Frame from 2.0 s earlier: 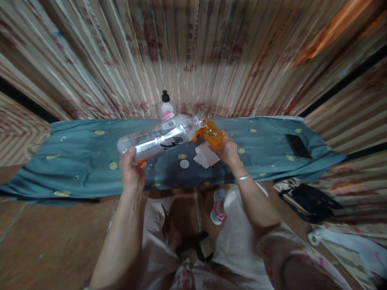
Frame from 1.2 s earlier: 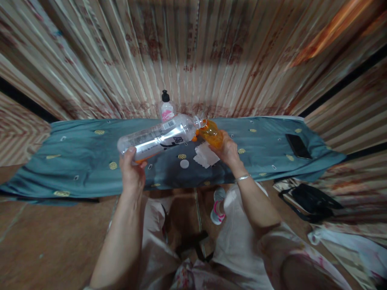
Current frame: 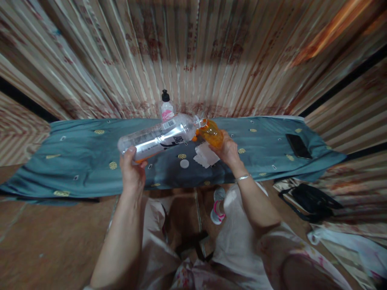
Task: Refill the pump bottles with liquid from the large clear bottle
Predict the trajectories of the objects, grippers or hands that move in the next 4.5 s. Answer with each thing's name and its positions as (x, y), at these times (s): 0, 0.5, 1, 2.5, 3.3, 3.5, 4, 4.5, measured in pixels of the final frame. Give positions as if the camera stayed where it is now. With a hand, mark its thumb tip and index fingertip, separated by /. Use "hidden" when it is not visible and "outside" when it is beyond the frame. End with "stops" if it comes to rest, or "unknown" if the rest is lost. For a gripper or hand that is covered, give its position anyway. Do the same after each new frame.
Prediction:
left hand: (134, 146)/(135, 146) (134, 146)/(134, 146) (134, 147)/(132, 145) (132, 147)/(129, 146) (131, 146)/(131, 142) (131, 147)/(131, 143) (132, 148)/(129, 140) (130, 148)/(129, 144)

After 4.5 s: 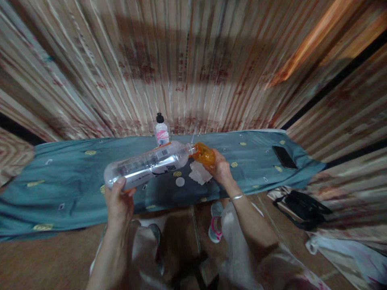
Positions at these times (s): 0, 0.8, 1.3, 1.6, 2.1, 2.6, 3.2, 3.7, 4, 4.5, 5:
left hand: (126, 176)/(124, 170) (128, 177)/(127, 175) (128, 179)/(126, 178) (129, 178)/(128, 175) (132, 177)/(131, 175) (128, 178)/(128, 176) (129, 176)/(130, 175) (130, 177)/(128, 176) (128, 178)/(126, 177) stops

